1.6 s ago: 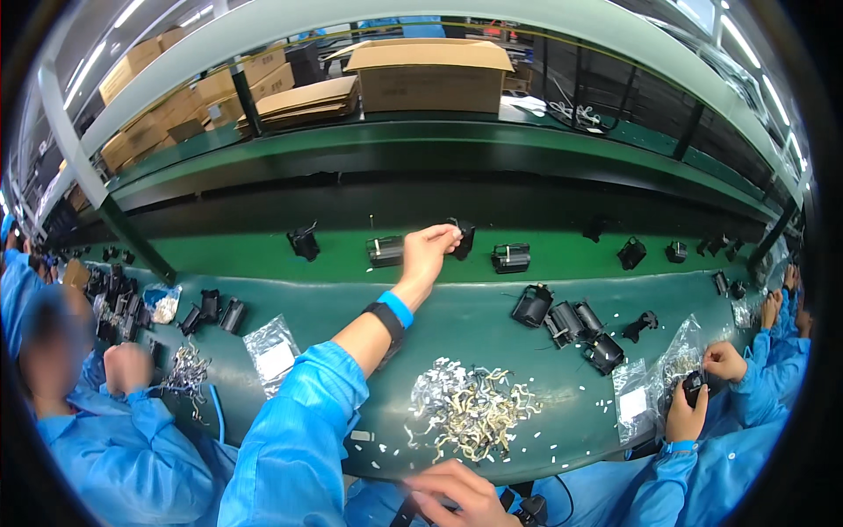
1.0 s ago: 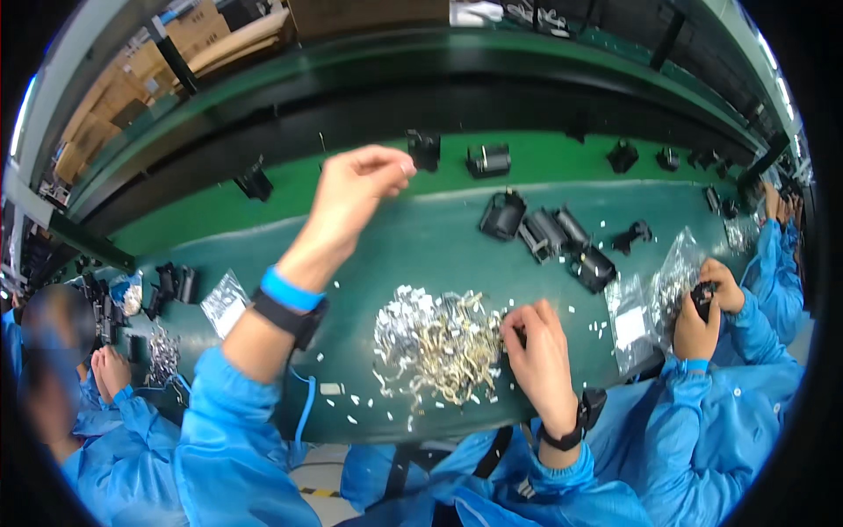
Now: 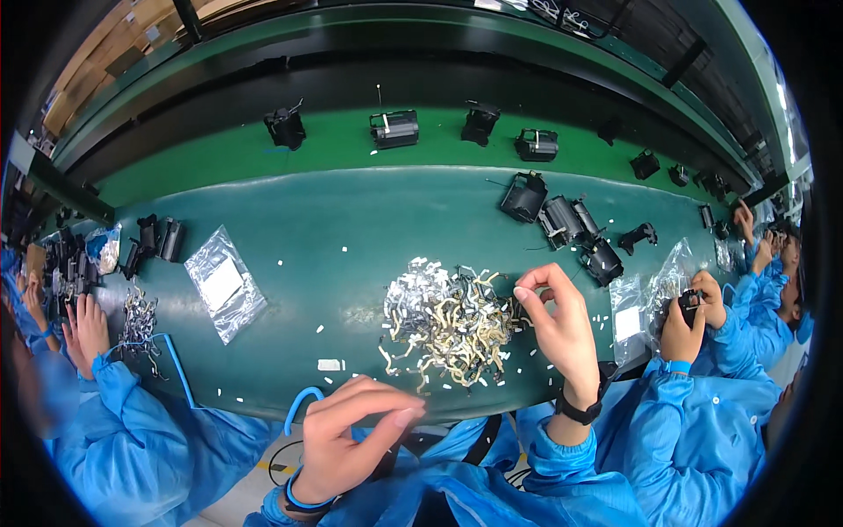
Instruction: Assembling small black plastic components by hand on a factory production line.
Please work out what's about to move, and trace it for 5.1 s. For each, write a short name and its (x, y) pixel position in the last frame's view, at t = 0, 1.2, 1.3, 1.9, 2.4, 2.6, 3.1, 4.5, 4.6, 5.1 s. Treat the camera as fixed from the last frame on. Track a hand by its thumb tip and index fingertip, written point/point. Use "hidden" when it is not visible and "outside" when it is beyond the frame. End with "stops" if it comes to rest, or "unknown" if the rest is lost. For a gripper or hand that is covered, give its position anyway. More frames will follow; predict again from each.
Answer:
thin black flex cable strip: hidden (430, 393) (428, 393) (428, 387) (449, 352) (447, 352) (447, 370) (407, 369) (409, 371) (380, 361)
left hand: (408, 410)/(415, 402) (380, 380)/(384, 362) (394, 386)/(398, 367) (402, 394)/(402, 382) (405, 377)/(405, 361) (417, 375)/(413, 357) (389, 399)/(386, 387) (393, 383)/(394, 364) (399, 386)/(400, 373) (389, 388)/(393, 381)
right hand: (520, 293)/(525, 290) (449, 399)/(447, 390) (448, 399)/(446, 390) (450, 384)/(445, 375) (431, 374)/(436, 364) (438, 371)/(442, 362) (463, 367)/(466, 365) (415, 371)/(420, 363) (414, 372)/(419, 364) (422, 390)/(398, 370)

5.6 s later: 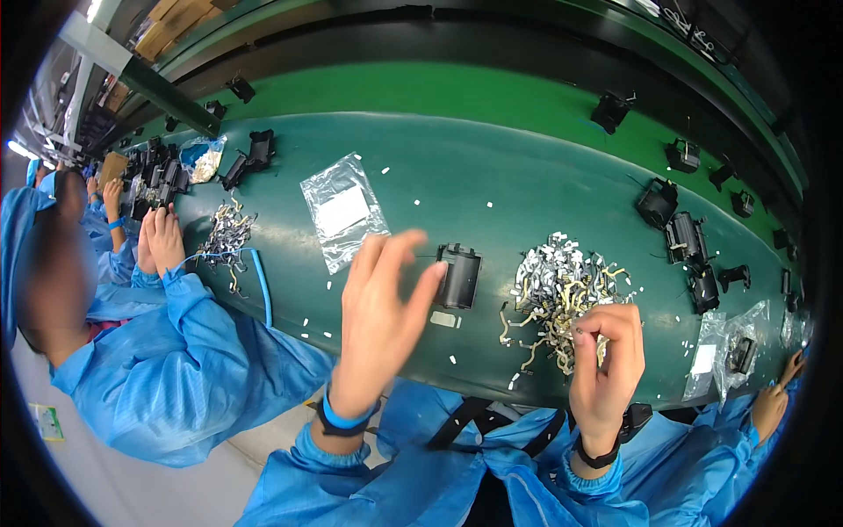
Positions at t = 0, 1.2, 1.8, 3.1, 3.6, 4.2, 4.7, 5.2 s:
black plastic cylindrical housing: (458, 277) (457, 334) (487, 360) (508, 331) (497, 332) (478, 334) (485, 339) (470, 331)
thin black flex cable strip: (566, 329) (562, 374) (536, 384) (533, 355) (534, 348) (521, 334) (531, 347) (517, 342)
left hand: (430, 269)/(422, 245) (403, 328)/(476, 288) (484, 364)/(462, 268) (469, 304)/(491, 273) (457, 313)/(480, 267) (413, 310)/(458, 266) (428, 320)/(458, 267) (413, 320)/(443, 269)
right hand: (575, 335)/(582, 330) (570, 392)/(585, 382) (558, 402)/(564, 386) (538, 356)/(576, 321) (537, 348)/(586, 306) (526, 356)/(538, 337) (532, 365)/(540, 362) (518, 372)/(528, 366)

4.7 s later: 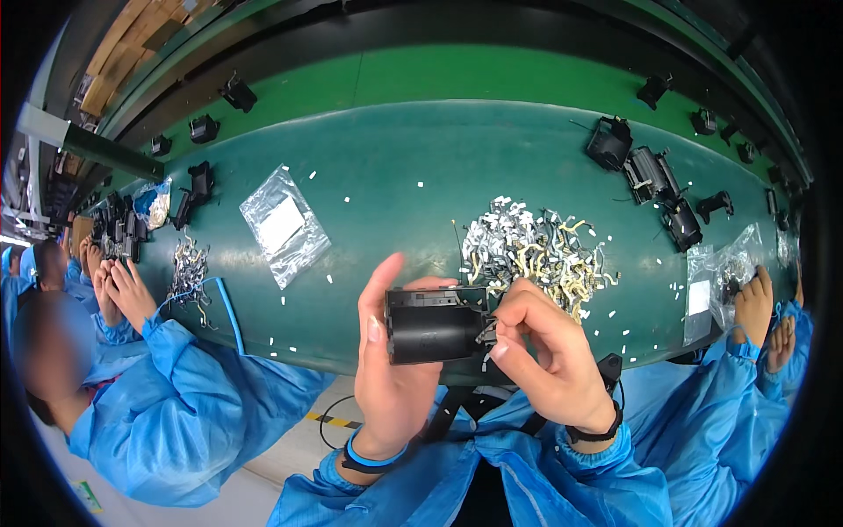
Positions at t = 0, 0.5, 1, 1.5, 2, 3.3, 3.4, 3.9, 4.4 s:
black plastic cylindrical housing: (436, 325) (421, 319) (446, 328) (476, 377) (476, 382) (488, 361) (490, 361) (484, 367) (483, 357)
thin black flex cable strip: (486, 327) (474, 322) (486, 307) (483, 355) (487, 364) (489, 371) (491, 375) (492, 370) (497, 367)
left hand: (362, 318)/(393, 256) (352, 320)/(381, 261) (385, 339)/(414, 281) (461, 364)/(467, 337) (467, 368)/(471, 347) (475, 374)/(471, 362) (483, 385)/(476, 367) (481, 370)/(482, 346) (493, 394)/(488, 352)
right hand: (491, 345)/(499, 341) (482, 354)/(491, 346) (488, 332)/(506, 311) (490, 364)/(510, 348) (496, 375)/(502, 358) (497, 370)/(497, 374) (498, 373)/(498, 377) (495, 380)/(495, 375) (503, 381)/(506, 360)

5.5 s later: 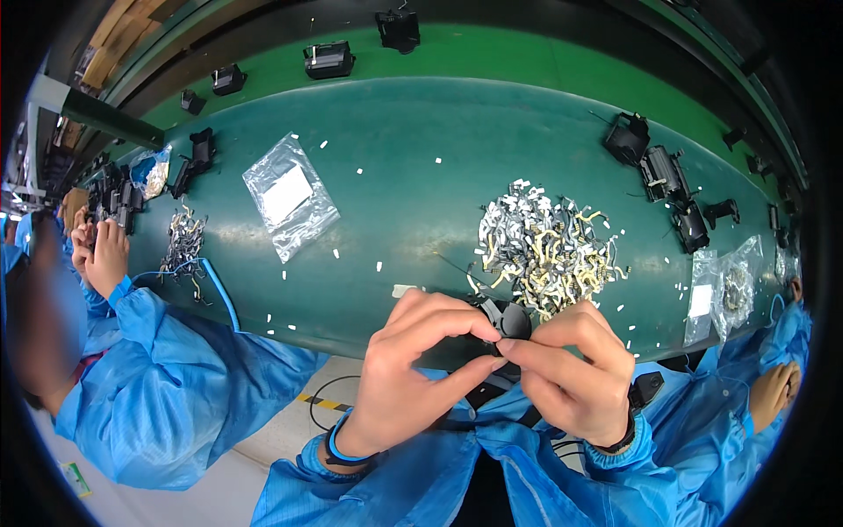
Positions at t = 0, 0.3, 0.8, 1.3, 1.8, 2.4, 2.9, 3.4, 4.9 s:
black plastic cylindrical housing: (498, 332) (495, 325) (493, 331) (496, 329) (490, 366) (492, 377) (494, 374) (502, 374) (510, 356)
thin black flex cable strip: (498, 347) (491, 340) (492, 345) (486, 341) (502, 356) (501, 365) (502, 369) (504, 377) (515, 370)
left hand: (489, 359)/(490, 331) (483, 355)/(481, 328) (486, 363)/(486, 335) (479, 359)/(487, 329) (490, 374)/(496, 332) (483, 374)/(493, 343) (485, 369)/(493, 346) (486, 381)/(497, 354) (485, 376)/(488, 363)
right hand: (526, 364)/(511, 343) (521, 366)/(505, 337) (529, 362)/(517, 336) (521, 366)/(505, 342) (512, 359)/(517, 344) (506, 373)/(515, 354) (506, 372)/(510, 359) (506, 388)/(515, 371) (505, 386)/(518, 368)

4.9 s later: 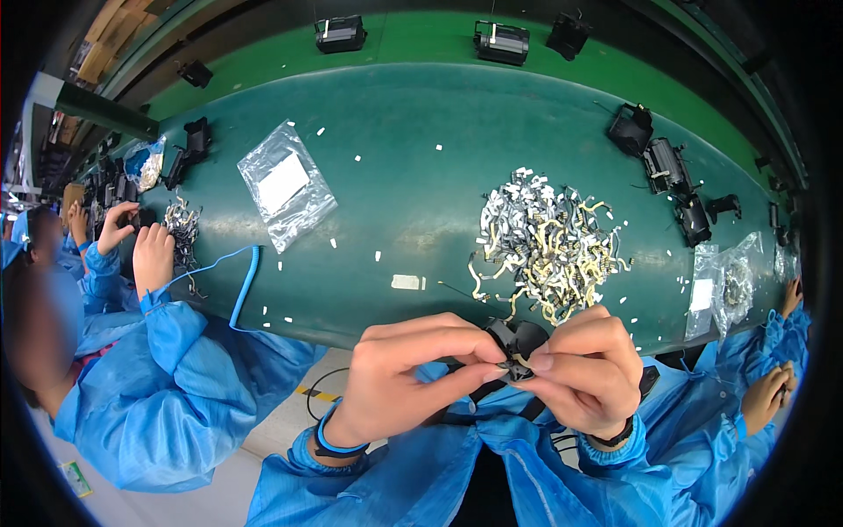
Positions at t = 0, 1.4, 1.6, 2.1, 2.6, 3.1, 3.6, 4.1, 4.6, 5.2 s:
black plastic cylindrical housing: (514, 349) (490, 311) (473, 296) (478, 308) (502, 306) outside outside stops
thin black flex cable strip: (519, 364) (498, 352) (498, 335) (496, 345) hidden hidden hidden hidden hidden hidden
left hand: (489, 370)/(492, 356) (472, 366)/(476, 343) (471, 351)/(474, 334) (473, 358)/(474, 339) (462, 330)/(458, 320) (516, 356)/(524, 334) (492, 365)/(504, 351) (513, 360)/(524, 345) (399, 284)/(396, 264) (431, 278)/(430, 258)
right hand: (509, 380)/(523, 362) (525, 365)/(517, 349) (508, 348)/(523, 326) (509, 344)/(518, 331) (504, 340)/(531, 264) (549, 33)/(547, 24) (556, 33)/(567, 15) (503, 65)/(529, 29) (522, 217)/(509, 191) (503, 296)/(498, 267)

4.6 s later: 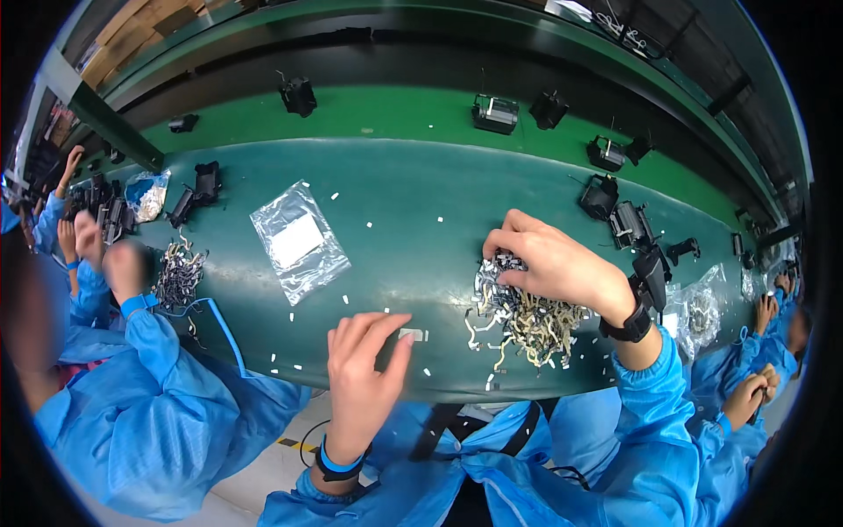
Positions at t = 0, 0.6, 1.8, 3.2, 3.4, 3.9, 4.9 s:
thin black flex cable strip: hidden (472, 332) (501, 342) (524, 330) (509, 325) (514, 343) hidden
left hand: (405, 339)/(403, 322) (432, 334)/(432, 317) (470, 357)/(473, 342) (509, 341)/(509, 324) (482, 345)/(488, 328) (456, 358)/(453, 328) (239, 225)/(235, 199)
right hand: (507, 280)/(496, 258) (493, 347)/(489, 323) (518, 345)/(523, 337) (526, 335)/(526, 335) (501, 343)/(511, 336) (516, 349)/(518, 343) (521, 351)/(529, 350)

